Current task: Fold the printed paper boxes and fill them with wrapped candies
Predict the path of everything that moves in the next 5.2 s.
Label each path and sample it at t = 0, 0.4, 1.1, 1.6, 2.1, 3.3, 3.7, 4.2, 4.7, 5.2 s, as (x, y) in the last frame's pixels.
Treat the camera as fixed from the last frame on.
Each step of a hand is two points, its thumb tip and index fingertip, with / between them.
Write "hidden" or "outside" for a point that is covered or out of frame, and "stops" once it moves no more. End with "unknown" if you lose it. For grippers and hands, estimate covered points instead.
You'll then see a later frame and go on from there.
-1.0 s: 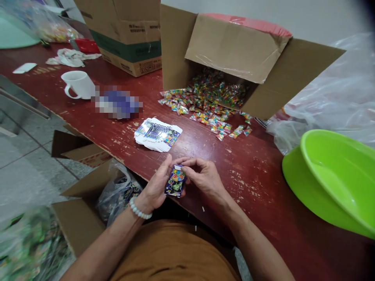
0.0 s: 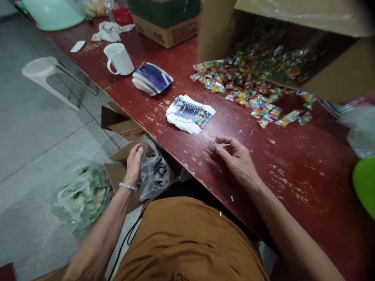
printed purple paper box: hidden (195, 115) (207, 144) (208, 147) (214, 149) (208, 155) (213, 156) (210, 158) (213, 152) (198, 159)
right hand: (216, 147)/(216, 140) (203, 114)/(212, 106) (223, 122)/(223, 124) (219, 144)/(215, 145) (222, 141)/(223, 136) (219, 143)/(219, 146) (221, 143)/(220, 144) (219, 142)/(214, 145) (269, 113)/(271, 106) (259, 124)/(259, 118)

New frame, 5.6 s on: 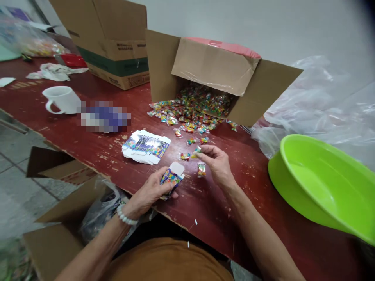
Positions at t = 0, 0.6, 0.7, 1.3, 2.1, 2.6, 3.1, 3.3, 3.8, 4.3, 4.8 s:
printed purple paper box: (171, 180) (169, 194) (171, 195) (168, 198) (164, 198) (162, 199) hidden hidden hidden hidden hidden
printed purple paper box: hidden hidden hidden hidden hidden hidden hidden hidden (151, 150) (154, 161) (137, 167)
wrapped colorful candy: (197, 151) (178, 184) hidden hidden hidden hidden hidden hidden hidden hidden hidden
left hand: (180, 183)/(179, 178) (173, 175)/(179, 184) (180, 180)/(182, 184) (175, 178)/(178, 179) (168, 176)/(177, 171) (169, 178)/(177, 172) unknown
right hand: (196, 154)/(200, 149) (177, 181)/(180, 183) (173, 185)/(179, 175) (170, 180)/(170, 177) (169, 185)/(166, 184) (166, 193)/(165, 188) (178, 182)/(178, 171) (174, 181)/(174, 171) (160, 146)/(167, 140) (160, 143)/(164, 144) (140, 163)/(146, 143)

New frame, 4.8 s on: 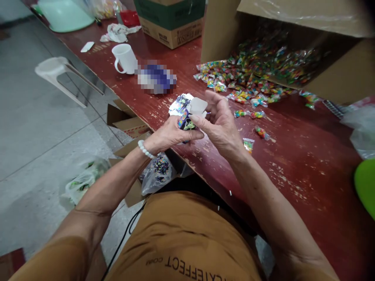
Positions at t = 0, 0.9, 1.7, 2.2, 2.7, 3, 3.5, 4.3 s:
printed purple paper box: (187, 121) (200, 149) (202, 157) (203, 154) (205, 157) (198, 141) (198, 142) (207, 156)
wrapped colorful candy: (248, 144) (248, 144) (248, 144) (248, 144) (248, 144) (249, 142) (222, 136) hidden
left hand: (204, 135)/(199, 132) (203, 145)/(195, 126) (206, 140)/(200, 133) (205, 131)/(214, 153) (217, 143)/(216, 139) (208, 141)/(202, 132) (199, 143)/(191, 136) (214, 138)/(215, 143)
right hand: (193, 115)/(200, 96) (208, 138)/(212, 136) (209, 140)/(211, 141) (210, 137)/(207, 139) (217, 142)/(212, 140) (244, 145)/(247, 136) (228, 132)/(232, 131) (214, 143)/(213, 140)

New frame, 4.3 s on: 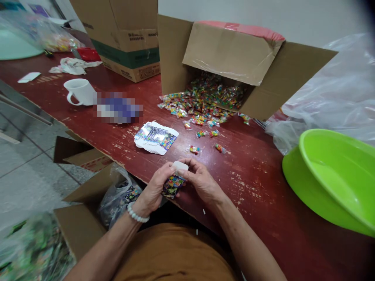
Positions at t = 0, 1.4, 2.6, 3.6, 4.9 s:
printed purple paper box: (174, 183) (159, 186) hidden hidden hidden
printed purple paper box: hidden hidden (158, 141) (147, 172) (169, 188)
left hand: (178, 165)/(181, 168) (166, 165)/(173, 163) (167, 150)/(157, 135) (157, 170)/(162, 173) (170, 172)/(169, 169)
right hand: (179, 170)/(179, 165) (166, 181)/(164, 176) (169, 138)/(177, 134) (153, 148)/(159, 147) (172, 170)/(175, 168)

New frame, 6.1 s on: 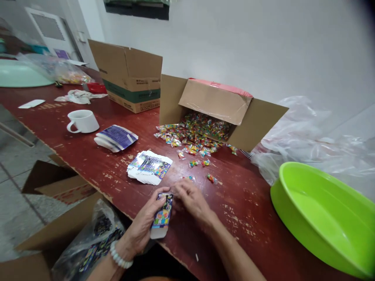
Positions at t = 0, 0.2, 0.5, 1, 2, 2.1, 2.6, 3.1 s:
printed purple paper box: (162, 212) (159, 200) (153, 199) (158, 204) (167, 216) (167, 219) (165, 226) (159, 227)
wrapped colorful candy: (190, 179) (187, 179) (183, 187) (173, 198) hidden hidden hidden hidden
left hand: (170, 194)/(169, 188) (166, 193)/(163, 183) (159, 192)/(153, 182) (158, 204)/(154, 191) (174, 219)/(178, 204) (169, 201)/(178, 204) (167, 196)/(180, 205) (168, 201)/(175, 203)
right hand: (177, 186)/(172, 187) (189, 176)/(188, 173) (184, 188)/(187, 189) (178, 193)/(180, 197) (183, 189)/(183, 184) (178, 202)/(176, 196) (174, 209)/(169, 213) (168, 212)/(166, 216)

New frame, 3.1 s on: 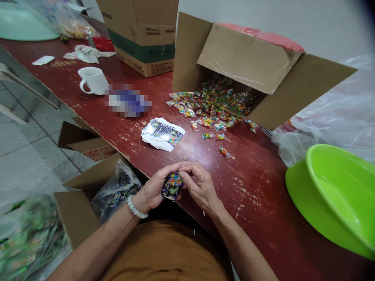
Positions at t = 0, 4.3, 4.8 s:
clear plastic bag of purple boxes: (117, 194) (114, 192) (111, 197)
left hand: (180, 165)/(187, 168) (123, 195)/(127, 189) (83, 187)/(87, 183)
right hand: (181, 174)/(178, 177) (162, 190)/(157, 186) (162, 192)/(156, 187)

